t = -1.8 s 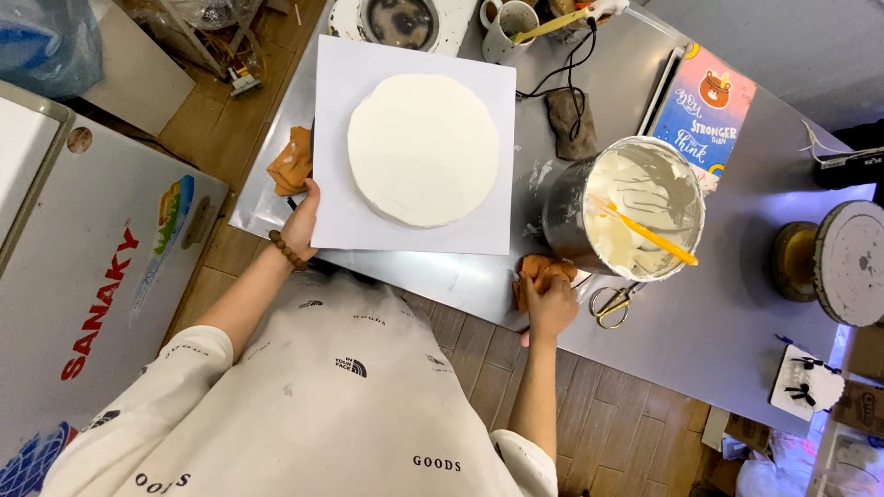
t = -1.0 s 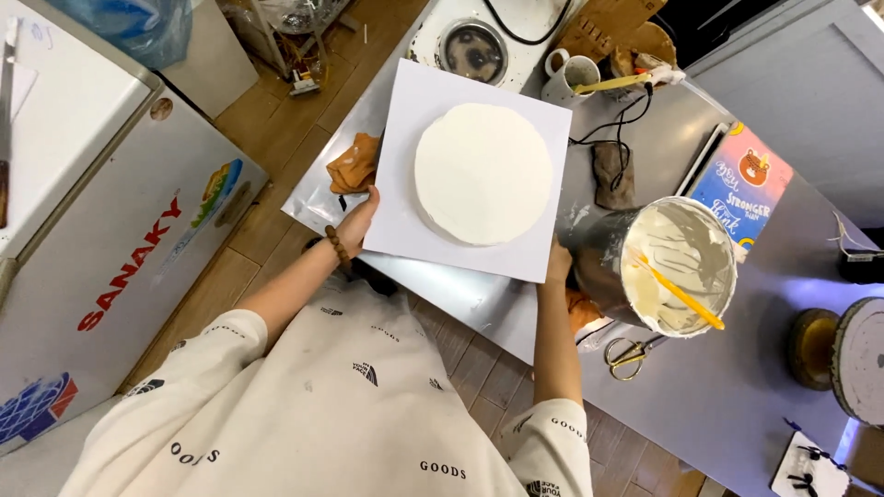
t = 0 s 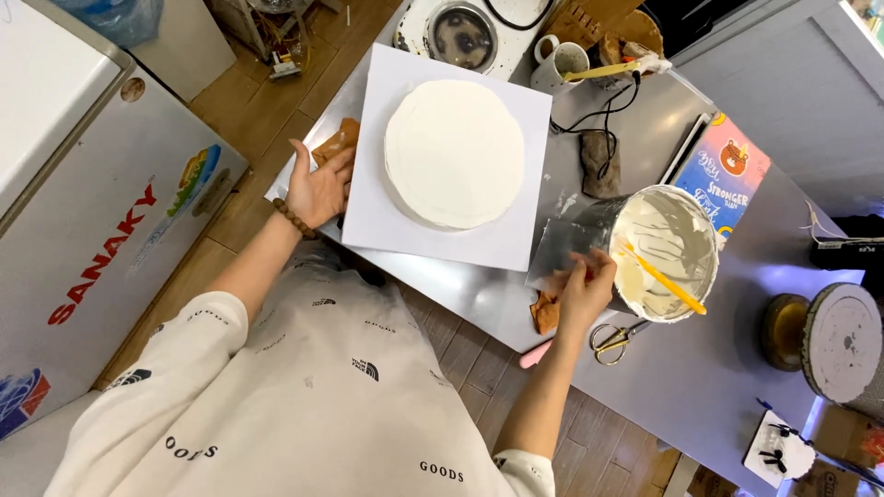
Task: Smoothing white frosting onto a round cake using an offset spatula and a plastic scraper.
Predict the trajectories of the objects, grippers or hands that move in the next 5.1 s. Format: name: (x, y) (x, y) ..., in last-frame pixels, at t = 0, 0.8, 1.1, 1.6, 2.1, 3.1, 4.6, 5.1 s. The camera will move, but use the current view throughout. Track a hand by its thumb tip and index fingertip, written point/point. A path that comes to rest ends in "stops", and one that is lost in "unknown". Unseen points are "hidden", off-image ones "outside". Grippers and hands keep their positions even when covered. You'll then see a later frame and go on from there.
round white frosted cake on square board: (454, 153) (479, 149) (485, 139) (470, 129) (466, 147) (485, 154) (458, 140) (465, 130)
clear plastic scraper: (564, 253) (528, 242) (525, 236) (508, 227) (508, 250) (572, 286) (556, 240) (549, 247)
left hand: (288, 138)/(363, 146) (280, 154)/(357, 148) (325, 172)/(395, 194) (324, 170)/(395, 196) (317, 164)/(384, 183) (287, 144)/(364, 147) (284, 160)/(352, 158) (251, 125)/(314, 115)
right hand: (581, 261)/(590, 251) (547, 237)/(557, 228) (542, 233)/(552, 224) (528, 226)/(537, 215) (524, 243)/(533, 233) (586, 308)/(590, 301) (572, 248)/(589, 235) (569, 253)/(573, 248)

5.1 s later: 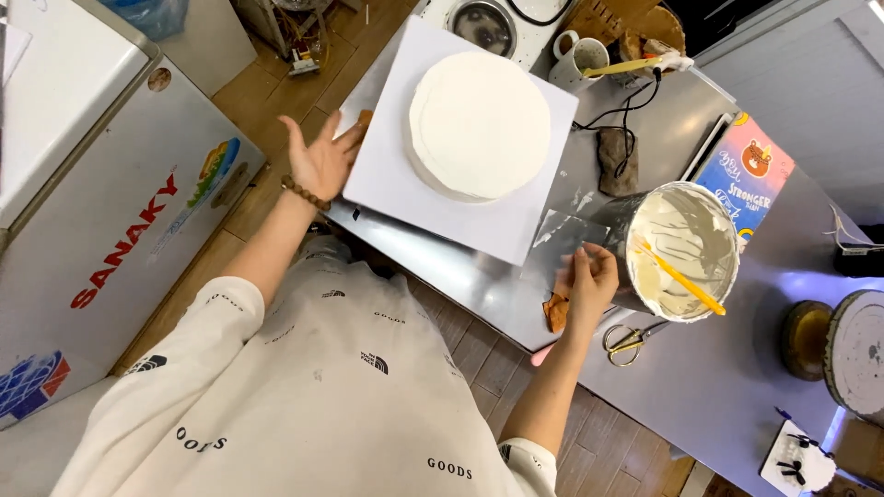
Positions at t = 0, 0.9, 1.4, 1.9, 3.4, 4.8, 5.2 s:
round white frosted cake on square board: (479, 126) (487, 117) (478, 126) (489, 139) (499, 143) (499, 143) (484, 129)
clear plastic scraper: (562, 244) (517, 232) (501, 239) (647, 237) (539, 225) (526, 231) (510, 217)
left hand: (269, 117)/(330, 109) (330, 171)/(401, 185) (340, 167)/(410, 184) (345, 161)/(420, 180) (340, 163)/(413, 175) (349, 175)/(412, 194) (356, 181)/(419, 198)
right hand: (582, 251)/(587, 245) (539, 216)/(541, 214) (518, 234)/(521, 231) (636, 275)/(655, 246) (523, 249)/(527, 239) (502, 246)/(509, 235) (492, 239)/(498, 228)

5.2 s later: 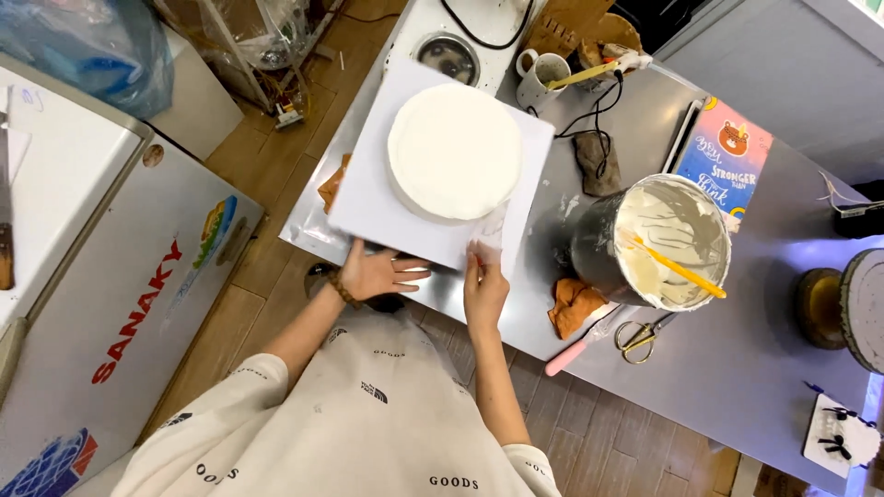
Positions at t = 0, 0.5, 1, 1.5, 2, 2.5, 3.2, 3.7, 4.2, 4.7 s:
round white frosted cake on square board: (454, 152) (458, 167) (461, 153) (456, 175) (472, 178) (470, 182) (457, 181) (457, 175) (451, 166) (451, 161)
clear plastic scraper: (489, 232) (501, 244) (501, 229) (563, 247) (480, 127) (450, 172) (447, 162) (453, 124) (447, 105) (454, 127)
left hand: (338, 218)/(402, 225) (323, 201)/(385, 203) (302, 203)/(369, 195) (275, 193)/(350, 175) (324, 221)/(396, 222) (308, 210)/(384, 211) (291, 205)/(371, 198) (325, 215)/(394, 224) (308, 208)/(382, 211) (307, 212)/(377, 215)
right hand: (475, 256)/(480, 245) (481, 267)/(486, 258) (482, 250)/(490, 240) (554, 276)/(565, 253) (507, 134)/(490, 116) (481, 178)/(450, 166) (478, 172)/(451, 156) (481, 129)/(455, 110) (471, 122)/(448, 102) (483, 147)/(454, 133)

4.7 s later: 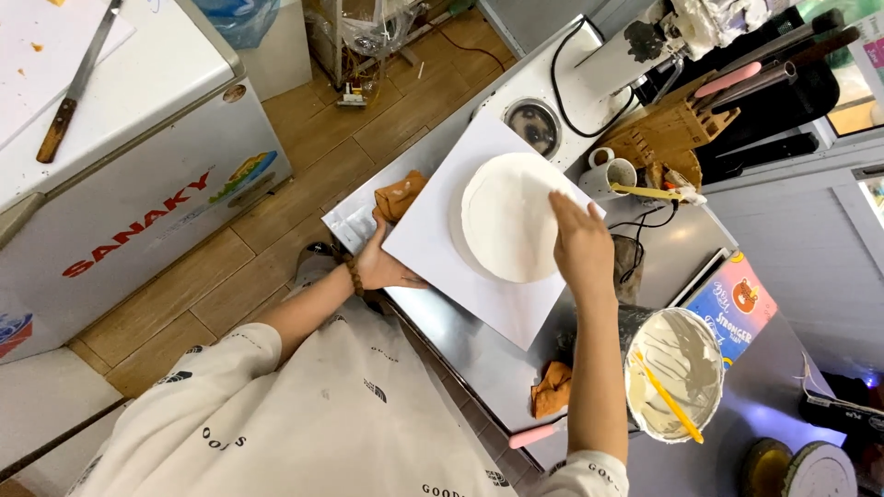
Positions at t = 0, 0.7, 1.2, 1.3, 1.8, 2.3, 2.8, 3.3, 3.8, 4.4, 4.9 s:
round white frosted cake on square board: (518, 218) (534, 223) (533, 232) (534, 233) (529, 242) (524, 246) (519, 239) (519, 232) (519, 215) (527, 232) (522, 214)
clear plastic scraper: (546, 197) (569, 179) (549, 225) (562, 194) (539, 236) (510, 267) (501, 242) (548, 288) (544, 280) (552, 287) (552, 263)
left hand: (371, 209)/(428, 235) (371, 203)/(428, 230) (347, 196)/(415, 208) (355, 201)/(419, 216) (354, 204)/(416, 224) (358, 206)/(421, 229) (362, 205)/(425, 229) (402, 227)/(451, 271) (356, 173)/(417, 189) (373, 178)/(429, 185) (381, 181)/(434, 202)
right hand: (564, 225)/(543, 202) (583, 204)/(570, 178) (569, 258)/(545, 232) (580, 221)/(566, 197) (568, 270)/(540, 242) (549, 281)/(523, 254) (532, 264)/(510, 239) (557, 300)/(564, 295) (544, 286)/(559, 286) (553, 294)/(569, 293) (553, 273)/(569, 270)

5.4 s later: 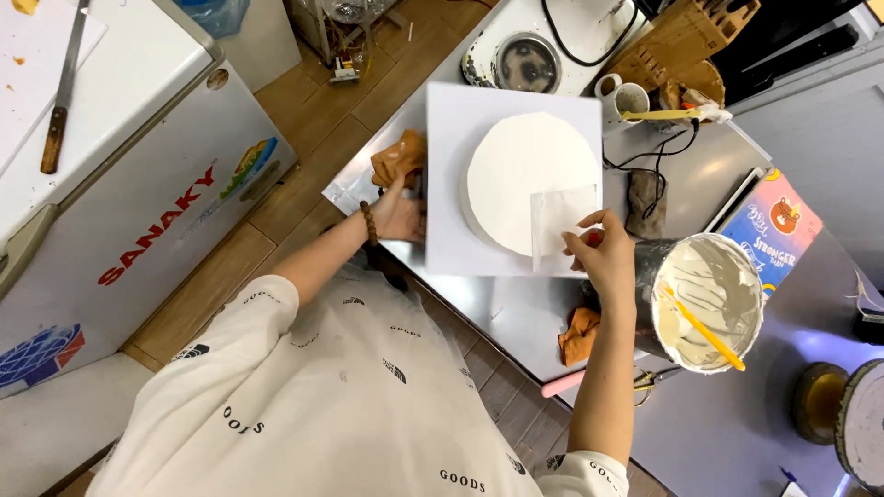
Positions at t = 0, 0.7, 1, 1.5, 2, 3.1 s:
round white frosted cake on square board: (530, 184) (525, 160) (532, 173) (525, 181) (528, 186) (507, 164)
clear plastic scraper: (564, 226) (565, 208) (580, 223) (500, 184) (654, 217) (561, 240)
left hand: (379, 156)/(436, 181) (343, 153)/(409, 161) (350, 157)/(421, 176) (354, 167)/(429, 194) (350, 161)/(419, 175) (362, 152)/(419, 161)
right hand: (567, 235)/(584, 229) (569, 217)/(586, 212) (582, 227)/(599, 223) (517, 191)/(525, 183) (666, 229)/(674, 221) (544, 258)/(548, 249)

